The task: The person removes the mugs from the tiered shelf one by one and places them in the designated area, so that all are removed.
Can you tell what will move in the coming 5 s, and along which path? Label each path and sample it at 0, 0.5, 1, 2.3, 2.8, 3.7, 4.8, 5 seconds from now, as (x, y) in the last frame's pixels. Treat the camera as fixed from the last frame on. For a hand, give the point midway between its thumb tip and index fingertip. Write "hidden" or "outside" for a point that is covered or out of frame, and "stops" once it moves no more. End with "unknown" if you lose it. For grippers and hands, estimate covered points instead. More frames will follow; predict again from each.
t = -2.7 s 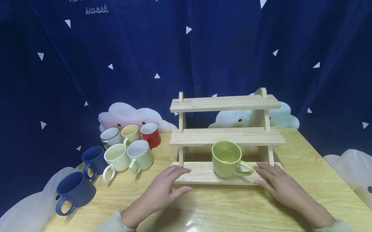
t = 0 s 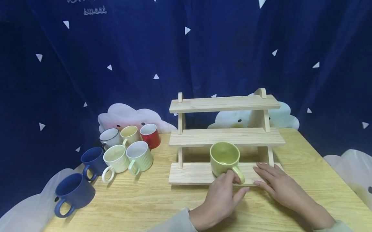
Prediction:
yellow-green mug: (225, 160) (224, 160) (222, 160) (218, 160) (215, 162) (184, 164) (135, 180) (124, 186)
left hand: (245, 185) (237, 180) (228, 178) (211, 171) (205, 170) (170, 174) (122, 195) (112, 201)

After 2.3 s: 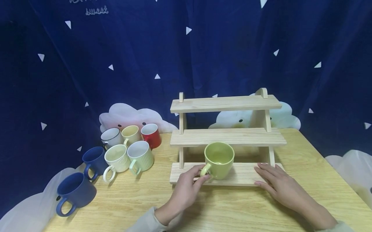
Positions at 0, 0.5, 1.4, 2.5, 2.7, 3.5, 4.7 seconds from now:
yellow-green mug: (219, 160) (216, 162) (184, 164) (135, 180) (125, 185) (99, 193) (99, 188)
left hand: (211, 171) (206, 170) (171, 174) (124, 195) (114, 200) (88, 207) (85, 204)

